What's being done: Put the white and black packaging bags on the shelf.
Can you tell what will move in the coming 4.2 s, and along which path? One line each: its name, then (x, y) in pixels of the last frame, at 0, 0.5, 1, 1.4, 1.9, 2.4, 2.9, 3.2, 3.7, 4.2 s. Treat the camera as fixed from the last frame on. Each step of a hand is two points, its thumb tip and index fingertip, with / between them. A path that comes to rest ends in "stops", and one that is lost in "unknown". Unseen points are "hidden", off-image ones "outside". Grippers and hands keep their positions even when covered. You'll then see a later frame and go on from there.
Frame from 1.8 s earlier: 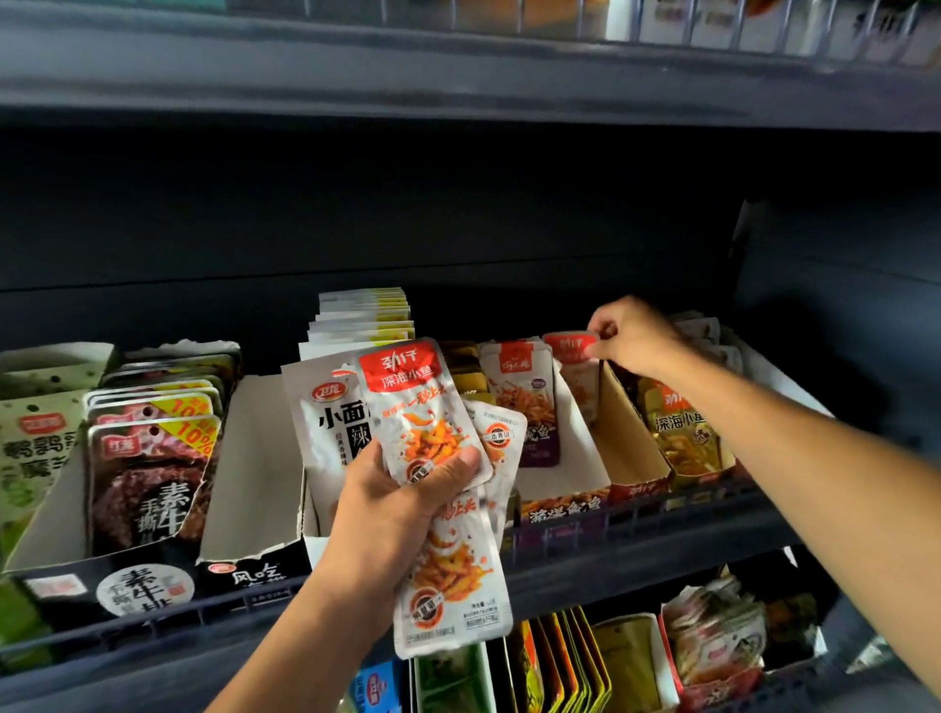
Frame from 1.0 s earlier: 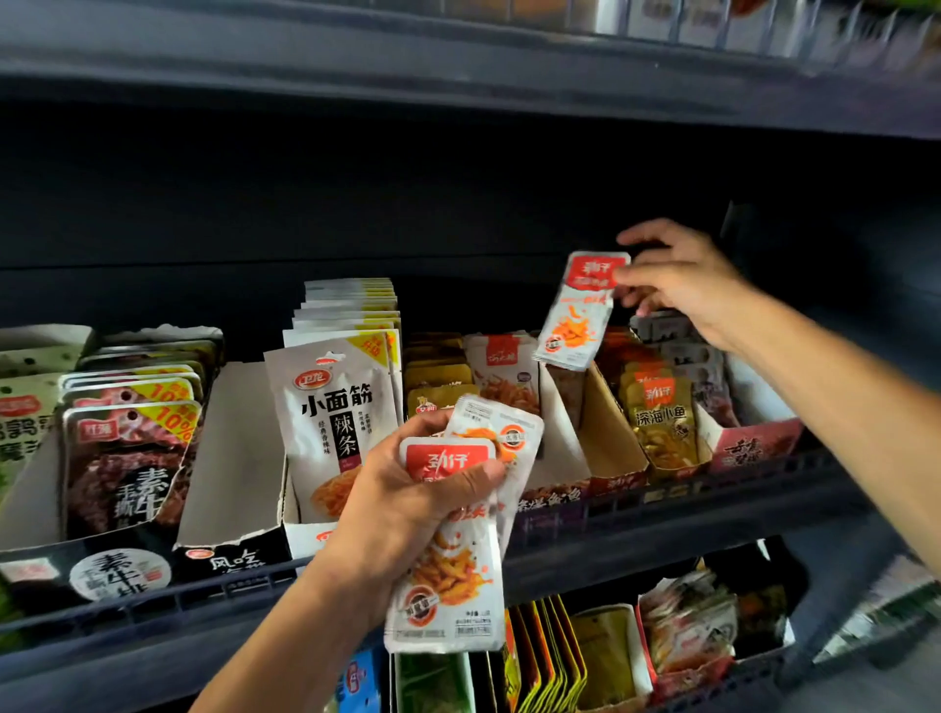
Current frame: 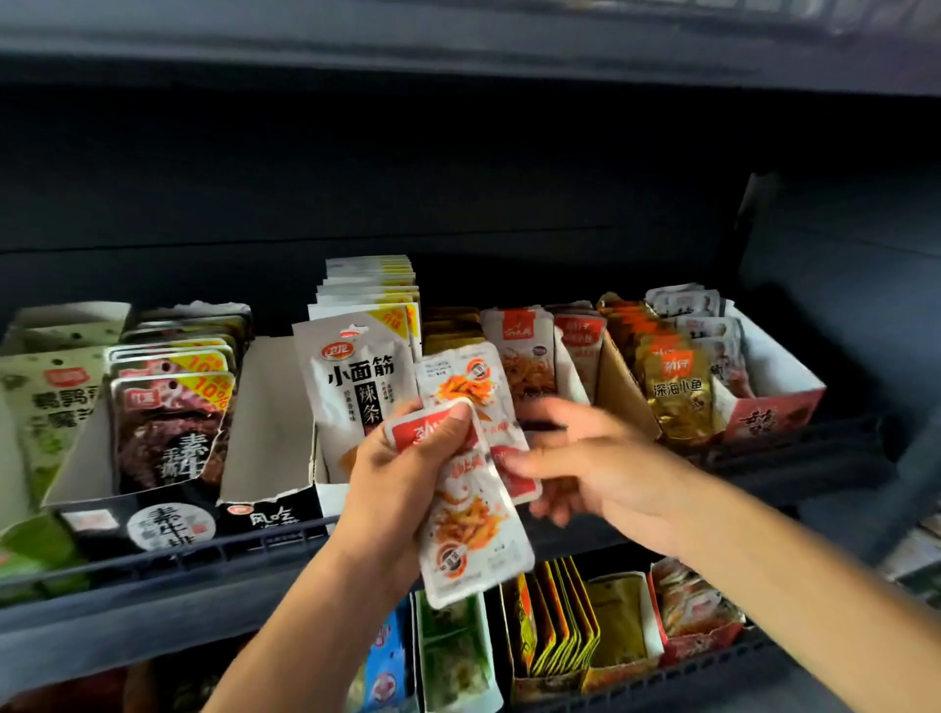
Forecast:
red and white fish snack packet: (478, 404) (531, 412) (481, 506) (627, 316) (583, 359) (604, 414) (604, 414) (615, 420) (608, 413) (587, 367)
red and white fish snack packet: (460, 506) (379, 552) (425, 620) (604, 311) (579, 356) hidden hidden hidden hidden hidden
left hand: (467, 418)/(475, 421) (380, 484)/(395, 469) (490, 534)/(484, 442) (578, 420)/(568, 375) (605, 461)/(632, 440) (546, 490)/(577, 422) (525, 549)/(554, 491) (555, 503)/(574, 453) (548, 508)/(566, 469) (543, 515)/(563, 479)
right hand: (502, 474)/(494, 445) (568, 412)/(556, 404) (463, 469)/(454, 404) (654, 302)/(648, 285) (583, 332)/(573, 314) (625, 325)/(636, 285) (666, 419)/(650, 419) (618, 413)/(601, 411) (603, 365)/(599, 375) (588, 326)/(575, 312)

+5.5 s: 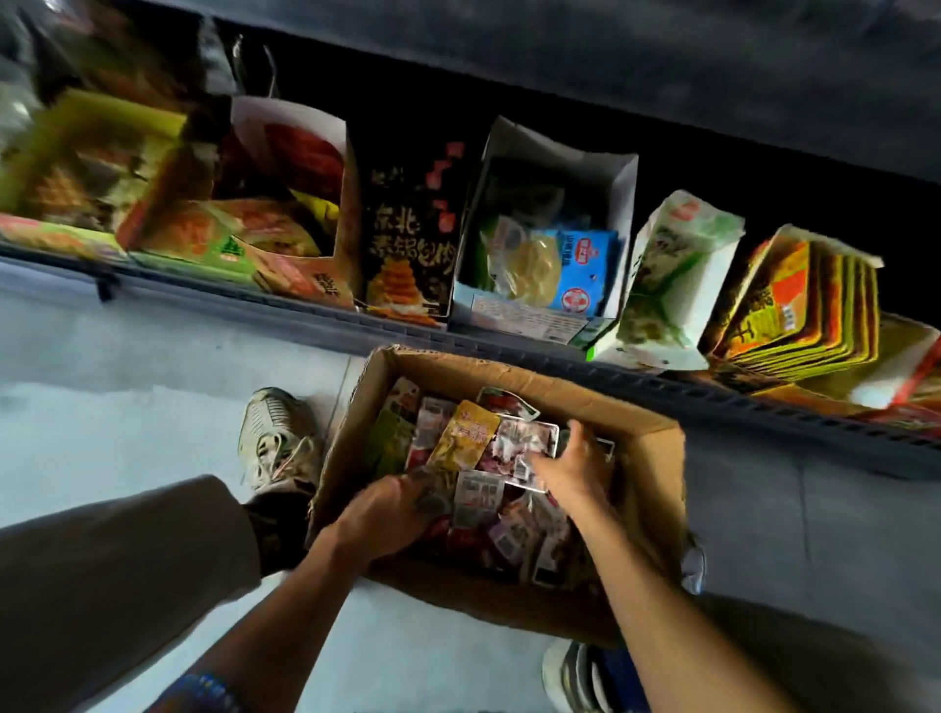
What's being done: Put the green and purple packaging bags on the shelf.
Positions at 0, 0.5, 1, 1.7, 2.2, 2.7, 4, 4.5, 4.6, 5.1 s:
purple squid snack packet: hidden hidden (553, 467) (600, 585) (661, 514) (764, 518) hidden hidden hidden outside
green quail egg snack packet: hidden hidden (508, 455) (477, 524) (520, 461) (582, 417) outside outside outside outside
black vegetarian steak packet: (519, 451) (491, 452) (524, 489) (547, 385) (617, 304) (710, 294) outside outside outside outside
black vegetarian steak packet: hidden hidden hidden (446, 592) (467, 557) (536, 581) (926, 416) outside outside outside
left hand: (448, 501)/(443, 487) (428, 493)/(435, 468) (509, 433)/(556, 445) (491, 538)/(536, 513) (504, 381)/(566, 400) (640, 529)/(648, 448) outside unknown
right hand: (522, 450)/(569, 421) (474, 465)/(482, 446) (564, 518)/(552, 489) (574, 544)/(552, 501) (626, 439)/(624, 429) (721, 429)/(711, 391) outside unknown

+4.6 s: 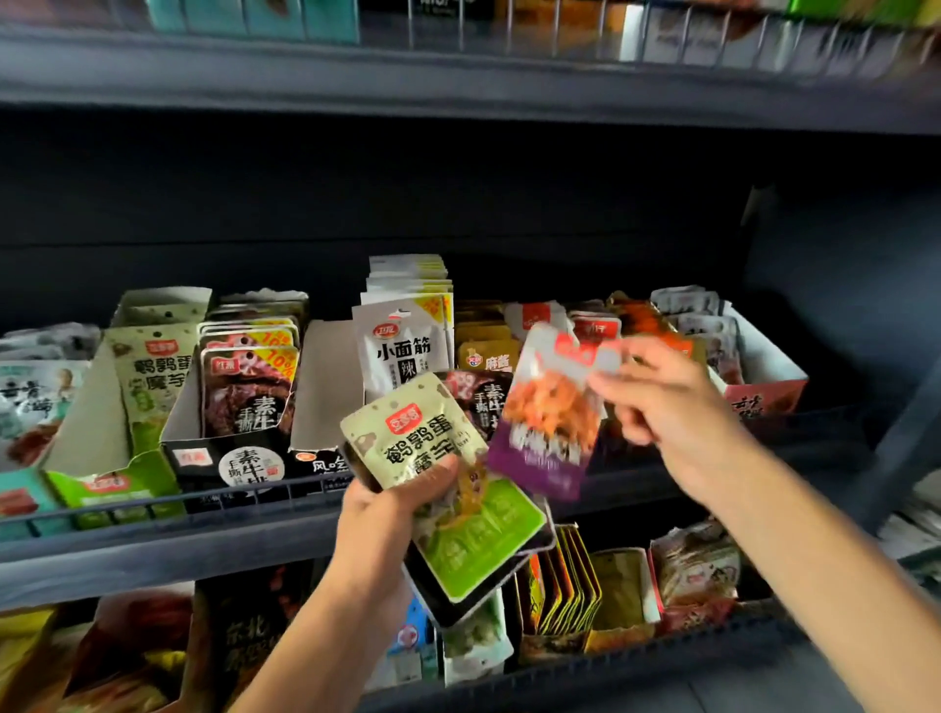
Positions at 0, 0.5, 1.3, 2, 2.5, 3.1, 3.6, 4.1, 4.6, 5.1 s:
purple squid snack packet: (553, 412) (542, 347) (544, 389) (522, 394) (522, 394) hidden hidden hidden hidden hidden
green quail egg snack packet: (443, 485) (400, 448) (386, 465) (333, 525) (248, 517) (69, 484) (46, 478) (146, 313) (126, 367) (104, 425)
black vegetarian steak packet: (482, 407) (460, 408) (446, 424) (397, 454) (364, 431) (290, 365) (244, 391) (229, 405) stops
black vegetarian steak packet: (448, 595) (404, 534) (391, 561) (295, 656) (222, 656) (49, 605) outside outside outside (241, 296)
left hand: (464, 473)/(456, 442) (426, 430)/(414, 399) (413, 456)/(404, 426) (338, 516)/(334, 478) (255, 494)/(245, 463) (28, 460)/(62, 436) outside/(24, 437) outside outside (132, 514)/(124, 451)
right hand: (591, 387)/(596, 361) (557, 315)/(556, 298) (542, 452)/(534, 414) (360, 487)/(390, 421) (291, 448)/(309, 449) (244, 351)/(269, 320) (195, 355)/(211, 303) (140, 321)/(152, 303) (65, 371)/(35, 387) (268, 292)/(271, 286)

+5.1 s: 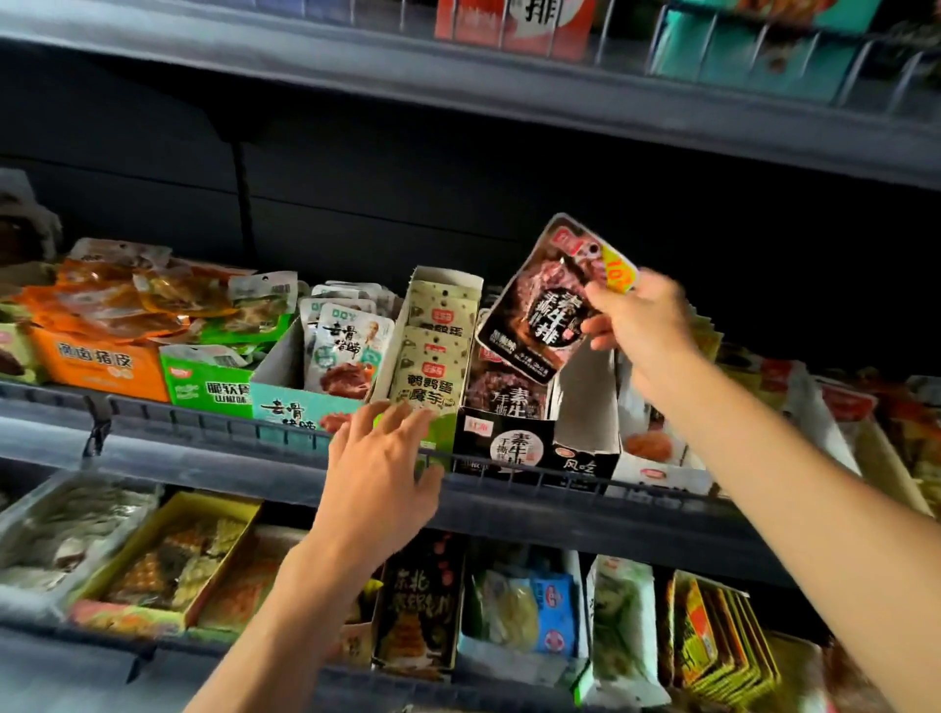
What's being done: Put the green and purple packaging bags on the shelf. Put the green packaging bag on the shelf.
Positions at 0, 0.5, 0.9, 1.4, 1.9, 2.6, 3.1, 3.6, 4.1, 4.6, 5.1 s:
green quail egg snack packet: (431, 382) (413, 370) (428, 355) (430, 346) (429, 391) (429, 391) (429, 391) (429, 391) (429, 391) (429, 391) hidden
black vegetarian steak packet: (557, 298) (512, 372) stops
pair of green quail egg snack packets: hidden hidden hidden hidden hidden outside outside outside outside (495, 546) (450, 318)
left hand: (442, 464)/(436, 408) (403, 451)/(425, 413) (404, 457)/(418, 461) (393, 457)/(416, 463) (414, 488)/(433, 430) outside unknown
right hand: (577, 300)/(578, 294) (432, 392)/(431, 412) (439, 409)/(451, 413) (429, 394)/(427, 394) (479, 444)/(465, 375) outside outside outside outside (507, 534)/(507, 505) (462, 329)/(473, 311)

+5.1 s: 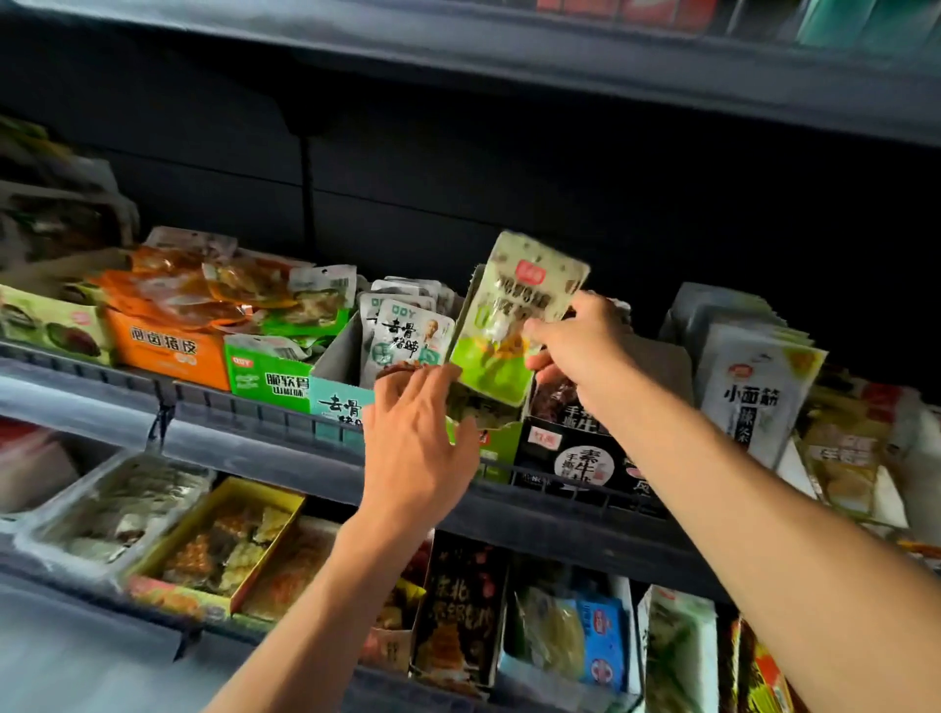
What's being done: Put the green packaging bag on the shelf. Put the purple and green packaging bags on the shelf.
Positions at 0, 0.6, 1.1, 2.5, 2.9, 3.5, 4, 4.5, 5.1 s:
pair of green quail egg snack packets: (516, 319) (490, 385) stops
purple squid packet bunched with a white packet: hidden hidden hidden outside outside outside outside (489, 708) outside
left hand: (472, 417)/(458, 377) (485, 484)/(477, 418) outside outside outside outside outside outside/(510, 698) outside/(494, 712)
right hand: (529, 332)/(541, 313) (573, 528)/(573, 478) outside outside outside outside outside outside outside

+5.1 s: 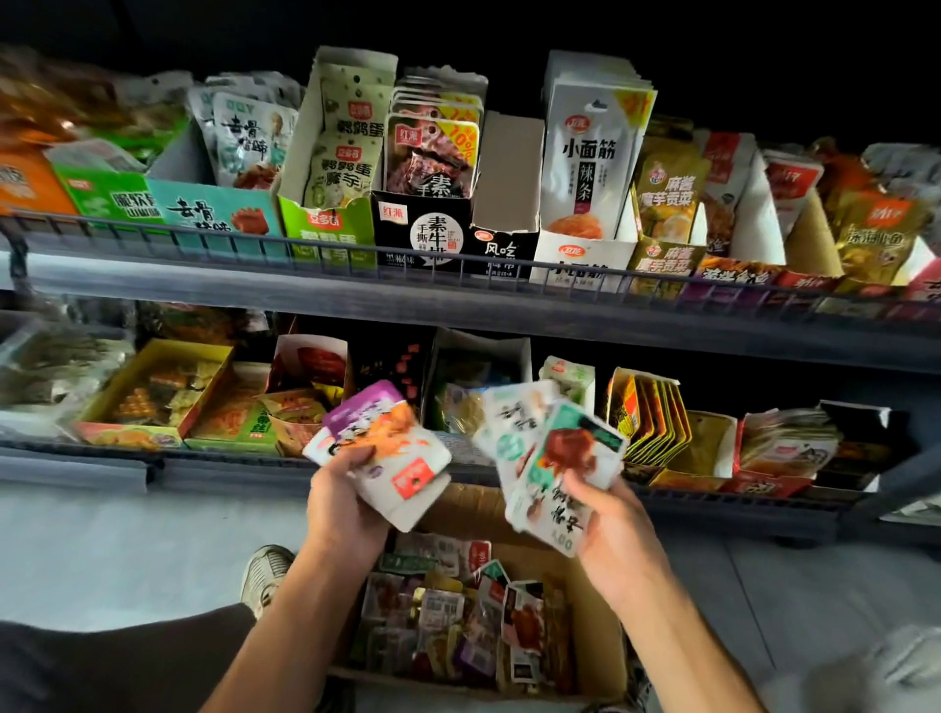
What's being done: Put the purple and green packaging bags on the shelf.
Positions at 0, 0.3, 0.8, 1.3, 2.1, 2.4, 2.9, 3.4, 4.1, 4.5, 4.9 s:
purple squid packet bunched with a white packet: (379, 453) (411, 432) (382, 439) (428, 435) (400, 369) (334, 288) (156, 215) (165, 217) (170, 226) stops
white and teal pork snack packets: (556, 468) (502, 457) (479, 437) (525, 458) (474, 380) (426, 301) (239, 49) (197, 90) (231, 93) (206, 130) (206, 130)
left hand: (381, 453)/(389, 443) (442, 439)/(474, 436) (442, 443)/(440, 428) (497, 487)/(491, 448) (456, 375)/(454, 355) (363, 257)/(373, 252) (148, 169)/(150, 184) (150, 168)/(151, 171) (153, 178)/(159, 184) (153, 178)/(158, 183) (152, 183)/(163, 194)
right hand: (562, 479)/(559, 451) (513, 473)/(509, 449) (541, 476)/(544, 437) (518, 391)/(554, 351) (468, 340)/(490, 338) (417, 272)/(411, 264) (230, 84)/(250, 63) (207, 115)/(230, 92) (244, 82)/(284, 8) (202, 23)/(229, 41) (187, 199)/(277, 196)

